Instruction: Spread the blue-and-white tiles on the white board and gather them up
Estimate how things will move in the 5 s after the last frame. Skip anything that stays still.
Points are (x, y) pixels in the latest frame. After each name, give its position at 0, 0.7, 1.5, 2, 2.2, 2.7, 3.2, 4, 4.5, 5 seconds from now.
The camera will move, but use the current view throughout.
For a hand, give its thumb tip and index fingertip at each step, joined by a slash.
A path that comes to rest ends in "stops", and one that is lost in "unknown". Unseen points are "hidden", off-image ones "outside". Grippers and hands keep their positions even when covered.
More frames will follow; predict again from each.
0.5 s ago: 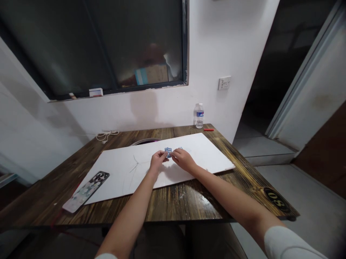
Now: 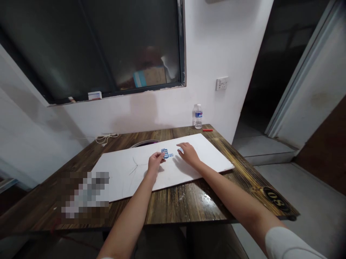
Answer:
small blue-and-white tile: hidden hidden hidden hidden hidden (189, 154) (189, 155) (189, 154) (188, 153) (173, 153)
right hand: (179, 150)/(176, 146) (187, 154)/(186, 152) (187, 153)/(188, 155) (191, 154)/(188, 155) (192, 154)/(189, 154) (188, 154)/(190, 153) (189, 157)/(190, 155) (189, 156)/(189, 152) (188, 156)/(187, 152) (172, 154)/(172, 154)

